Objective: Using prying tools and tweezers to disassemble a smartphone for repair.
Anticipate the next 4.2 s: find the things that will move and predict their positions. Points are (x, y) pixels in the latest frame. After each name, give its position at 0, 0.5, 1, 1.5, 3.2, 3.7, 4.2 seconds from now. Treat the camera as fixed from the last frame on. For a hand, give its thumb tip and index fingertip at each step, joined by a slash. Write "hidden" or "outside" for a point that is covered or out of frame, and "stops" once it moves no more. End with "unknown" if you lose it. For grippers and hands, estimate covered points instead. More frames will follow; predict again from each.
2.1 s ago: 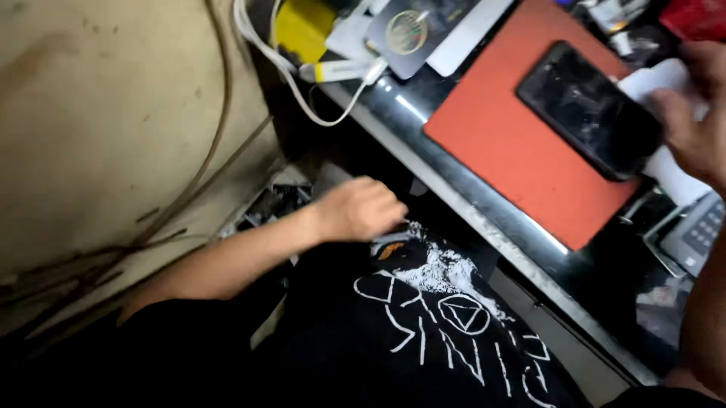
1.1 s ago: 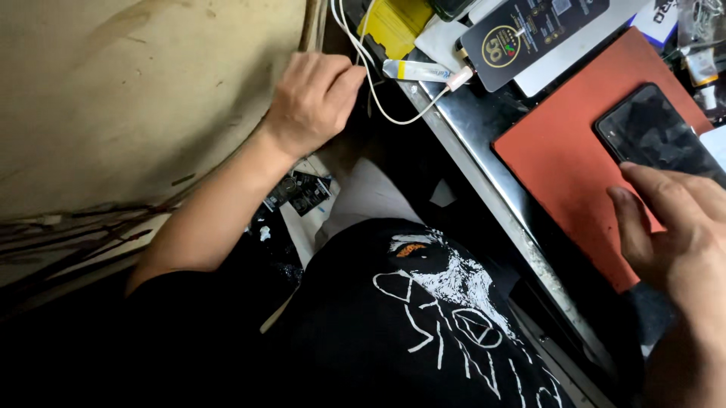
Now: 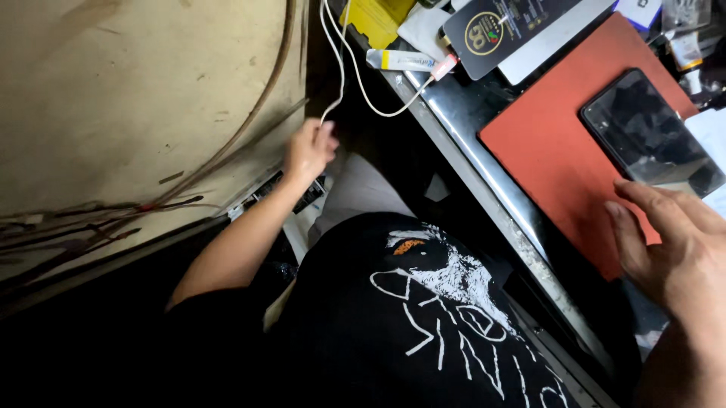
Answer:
white charging cable: (329, 111) (264, 114) (355, 122) hidden (382, 2) outside outside
left hand: (327, 126)/(328, 126) (262, 126)/(255, 120) (365, 141)/(358, 134) (365, 103)/(349, 100) (383, 6)/(381, 1) outside outside
right hand: (610, 200)/(620, 185) (620, 211)/(628, 195) (599, 212)/(601, 203) (608, 212)/(614, 199) unknown

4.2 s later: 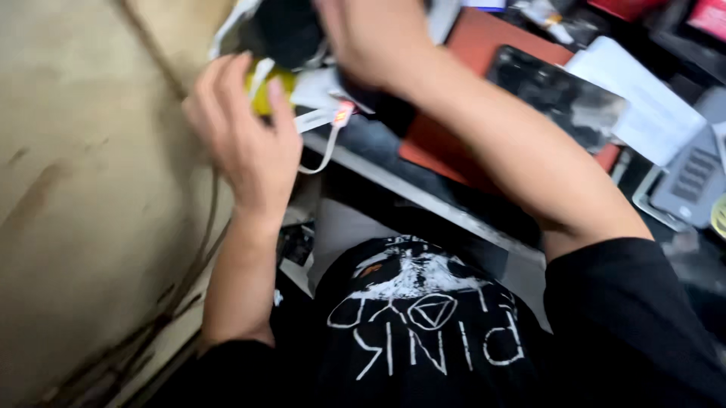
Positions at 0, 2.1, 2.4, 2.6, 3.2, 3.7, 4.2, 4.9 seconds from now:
black smartphone with loose screen: (558, 97) (617, 115) (622, 92) (628, 83) (609, 70) (609, 61) (609, 61) (560, 68)
white printed plastic sheet: (635, 100) (635, 100) (681, 99) (691, 106) (627, 121) (635, 114) (631, 105) (588, 100)
left hand: (272, 80)/(252, 61) (584, 144)/(641, 74) (613, 131)/(658, 58) (625, 133)/(657, 42) (549, 54)/(563, 5) (568, 78)/(572, 22) (558, 71)/(558, 25) (505, 66)/(496, 71)

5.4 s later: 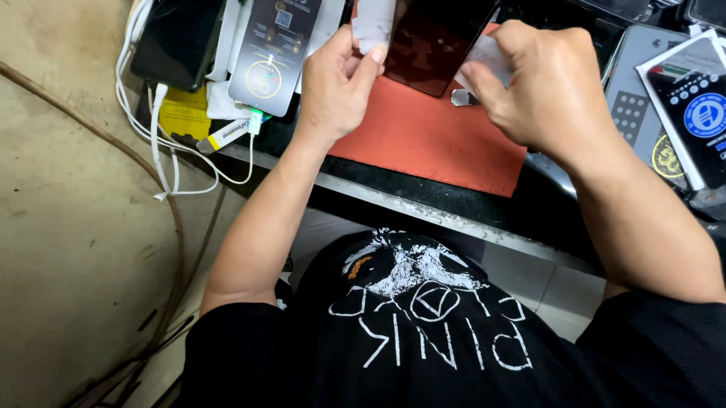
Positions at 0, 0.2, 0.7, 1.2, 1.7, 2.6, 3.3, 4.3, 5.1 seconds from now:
black smartphone with loose screen: (437, 41) (437, 41) (446, 38) (454, 72) (423, 84) (433, 56) (422, 69) (411, 46) (442, 35)
white printed plastic sheet: (482, 59) (482, 59) (484, 69) (472, 82) (490, 91) (507, 134) (484, 95) (473, 84) (488, 51)
left hand: (379, 51)/(377, 52) (379, 52)/(377, 53) (381, 62)/(380, 60) (421, 75)/(436, 57) (390, 97)/(411, 79) (383, 89)/(407, 71) (389, 79)/(411, 59) (372, 54)/(375, 22) (375, 42)/(385, 35)
right hand: (472, 69)/(501, 59) (471, 66)/(500, 55) (471, 78)/(505, 78) (469, 90)/(499, 110) (472, 100)/(478, 97) (530, 189)/(552, 170) (464, 112)/(465, 96) (496, 101)/(466, 82) (479, 69)/(463, 80)

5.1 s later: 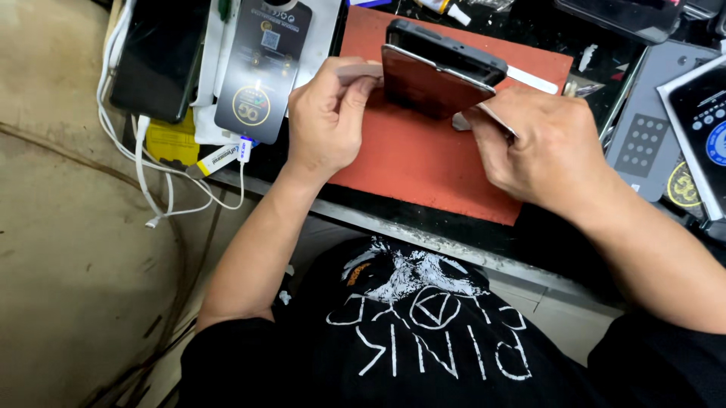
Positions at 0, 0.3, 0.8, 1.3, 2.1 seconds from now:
black smartphone with loose screen: (440, 70) (437, 70) (449, 63) (432, 86) (402, 141)
white printed plastic sheet: (488, 111) (488, 112) (496, 108) (490, 135) (482, 241)
left hand: (366, 78)/(377, 70) (363, 81)/(376, 74) (366, 80)/(377, 67) (418, 110)/(418, 104) (392, 204)/(381, 190)
right hand: (480, 106)/(463, 118) (481, 106)/(466, 116) (479, 106)/(489, 112) (481, 121)/(504, 145) (543, 308)/(515, 260)

